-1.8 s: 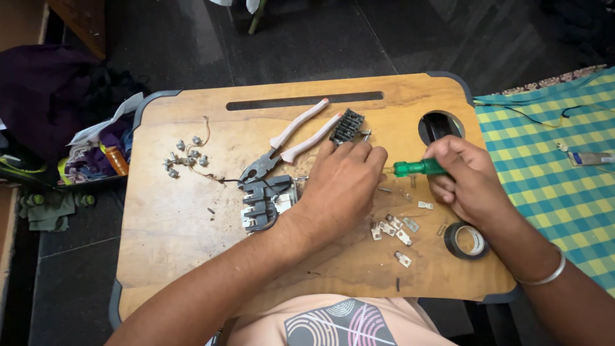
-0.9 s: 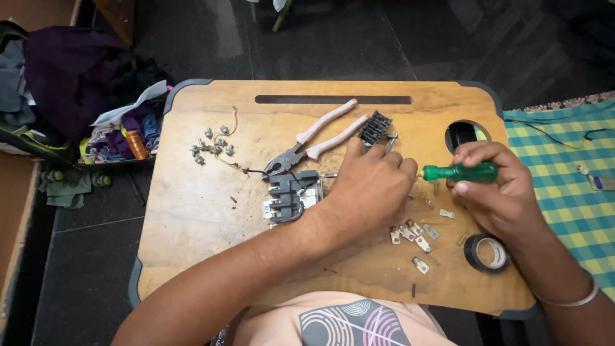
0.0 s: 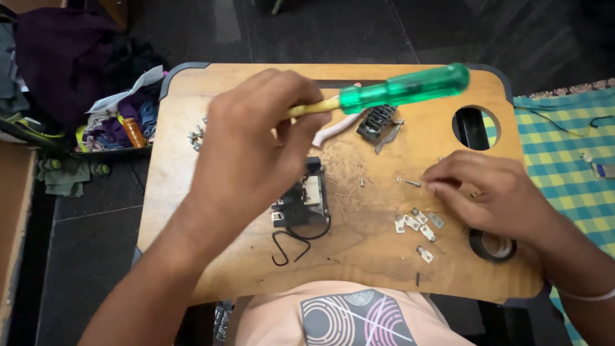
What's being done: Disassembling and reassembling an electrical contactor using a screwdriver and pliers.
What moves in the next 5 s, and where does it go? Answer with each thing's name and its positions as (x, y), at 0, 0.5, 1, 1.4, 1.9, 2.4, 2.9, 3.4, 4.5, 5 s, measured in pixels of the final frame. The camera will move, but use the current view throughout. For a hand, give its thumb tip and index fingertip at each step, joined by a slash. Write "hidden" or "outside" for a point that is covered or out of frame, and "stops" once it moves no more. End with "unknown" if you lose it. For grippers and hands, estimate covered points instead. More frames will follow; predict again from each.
green-handled screwdriver: (341, 101) (383, 132) (317, 107) (232, 120) (288, 151) (390, 203) (391, 197) (417, 196) (361, 164) (355, 167)
small silver screw: (362, 180) (362, 180) (362, 180) (362, 180) (362, 180) hidden hidden hidden hidden (425, 177)
left hand: (321, 113)/(318, 99) (362, 141)/(360, 121) (312, 118)/(299, 111) (240, 128)/(230, 126) (294, 162)/(286, 155) (364, 206)/(370, 200) (370, 190)/(370, 192) (397, 194)/(393, 178) (414, 176)/(415, 191) (411, 182)/(419, 171)
right hand: (433, 188)/(429, 179) (476, 157)/(488, 118) (421, 189)/(416, 179) (397, 186)/(400, 181) (399, 178)/(403, 172) (429, 148)/(430, 147) (426, 154)/(430, 152) (435, 158)/(429, 159) (413, 204)/(415, 166) (422, 175)/(438, 166)

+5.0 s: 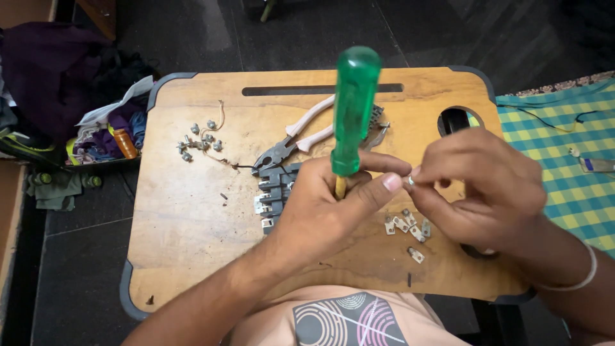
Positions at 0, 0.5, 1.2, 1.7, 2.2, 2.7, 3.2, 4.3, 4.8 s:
green-handled screwdriver: (343, 171) (282, 134) (211, 132) (233, 135) (245, 113) (405, 130) (402, 160) (403, 160) (403, 168)
grey contactor body: (276, 194) (276, 194) (276, 194) (276, 194) (276, 194) (291, 196) (300, 197) (297, 197) (293, 203)
small silver screw: (410, 180) (405, 160) (383, 120) (393, 120) hidden hidden hidden hidden hidden
left hand: (399, 185)/(408, 173) (347, 138)/(357, 127) (263, 148)/(278, 140) (284, 153)/(297, 147) (283, 121)/(307, 131) (363, 177)/(365, 123) (307, 236)/(296, 150) (306, 236)/(297, 152) (302, 240)/(288, 163)
right hand: (411, 177)/(425, 168) (407, 162)/(411, 149) (392, 124)/(385, 110) (401, 125)/(393, 115) (409, 98)/(407, 90) (472, 102)/(450, 103) (448, 148)/(433, 147) (444, 151)/(430, 149) (431, 154)/(414, 165)

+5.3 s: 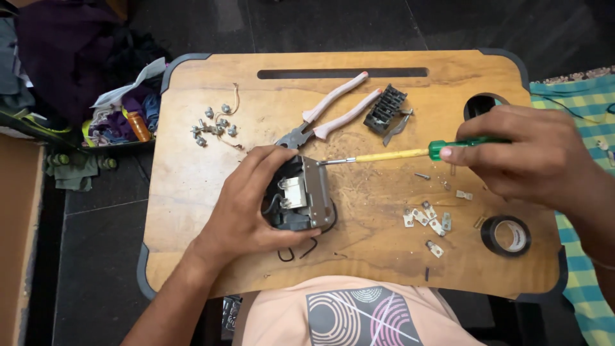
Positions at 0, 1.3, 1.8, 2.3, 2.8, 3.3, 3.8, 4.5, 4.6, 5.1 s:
green-handled screwdriver: (430, 151) (419, 150) (404, 156) (414, 153) (413, 157) (408, 149) (405, 140) (406, 133) (404, 134) (407, 139)
left hand: (315, 237)/(294, 151) (308, 237)/(300, 155) (313, 238)/(304, 158) (316, 235)/(305, 154) (321, 255)/(307, 146) (402, 157)/(403, 150) (395, 149)/(394, 141) (405, 165)/(379, 141) (407, 157)/(377, 146) (385, 153)/(380, 140)
right hand: (461, 158)/(452, 153) (434, 154)/(426, 142) (424, 163)/(409, 149) (427, 165)/(426, 147) (428, 168)/(431, 161) (425, 149)/(428, 145) (455, 117)/(448, 128) (452, 108)/(441, 110) (454, 118)/(446, 112) (459, 111)/(442, 122)

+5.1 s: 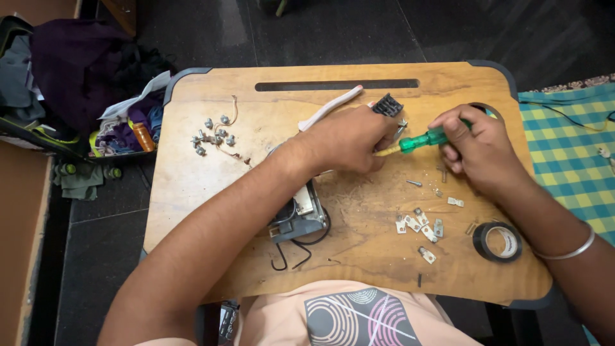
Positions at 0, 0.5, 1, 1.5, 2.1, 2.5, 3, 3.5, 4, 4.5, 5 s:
green-handled screwdriver: (401, 147) (401, 142) (403, 149) (403, 144) (402, 143) (405, 149) (404, 145) (405, 144) (404, 145) (414, 133) (408, 61)
left hand: (379, 160)/(374, 148) (383, 160)/(379, 148) (389, 157)/(388, 155) (392, 162)/(387, 142) (394, 166)/(378, 155) (386, 163)/(382, 150) (389, 158)/(385, 153) (391, 155)/(389, 152) (382, 156)/(375, 154) (387, 143)/(383, 143) (390, 84)/(380, 85)
right hand: (450, 120)/(435, 130) (458, 124)/(443, 112) (447, 147)/(440, 129) (457, 128)/(446, 119) (449, 132)/(442, 120) (460, 122)/(442, 127) (461, 129)/(441, 110) (454, 136)/(444, 110) (455, 132)/(448, 122) (534, 93)/(493, 103) (354, 214)/(346, 201)

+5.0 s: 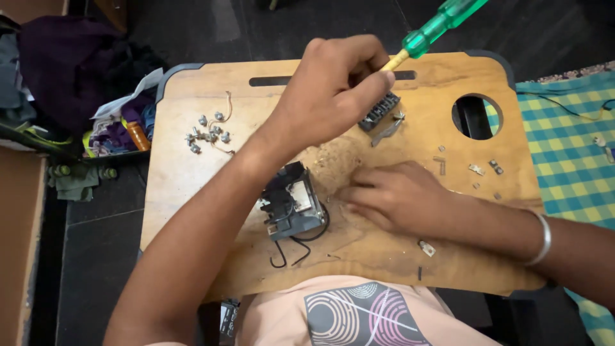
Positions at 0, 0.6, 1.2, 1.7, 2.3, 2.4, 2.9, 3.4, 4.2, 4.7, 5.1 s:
green-handled screwdriver: (406, 52) (395, 65) (392, 67) (391, 68) (447, 139) (444, 152) (426, 164) (422, 161) (423, 177) (422, 182) (420, 184)
grey contactor body: (292, 201) (292, 201) (292, 201) (292, 201) (292, 201) (305, 194) (298, 168) (297, 169) stops
left hand: (387, 76)/(377, 77) (377, 88)/(372, 90) (374, 90)/(367, 93) (373, 90)/(367, 91) (346, 242)/(329, 126) (324, 253)/(305, 137) (308, 204)/(303, 124) (305, 205)/(304, 121) (315, 202)/(304, 127) stops
right hand: (352, 209)/(344, 196) (401, 126)/(395, 119) (418, 114)/(420, 108) (435, 67)/(444, 68) (490, 131)/(476, 122) (487, 142)/(473, 132) (468, 167)/(453, 151) (464, 164)/(446, 149) (449, 182)/(435, 171) (442, 182)/(431, 173) (432, 195)/(424, 175)

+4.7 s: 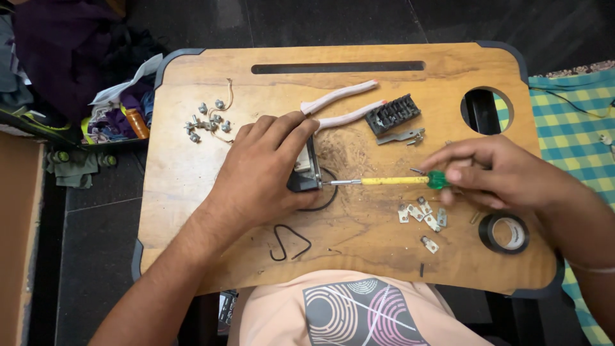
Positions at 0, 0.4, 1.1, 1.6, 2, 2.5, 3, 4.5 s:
green-handled screwdriver: (429, 180) (427, 182) (425, 187) (429, 171) (427, 179) (429, 176) (432, 183) (417, 209)
grey contactor body: (304, 166) (303, 168) (305, 168) (303, 164) (302, 166) (304, 170) (284, 162) (284, 162)
left hand: (318, 197)/(310, 121) (318, 197)/(312, 122) (315, 201)/(314, 125) (311, 194)/(313, 121) (313, 198)/(314, 123) (318, 207)/(316, 122) (408, 199)/(410, 187) (389, 224)/(390, 208)
right hand: (450, 179)/(439, 170) (440, 193)/(431, 172) (427, 193)/(426, 197) (423, 179)/(430, 149) (442, 190)/(426, 170) (436, 179)/(431, 180) (439, 187)/(442, 175) (451, 225)/(462, 207)

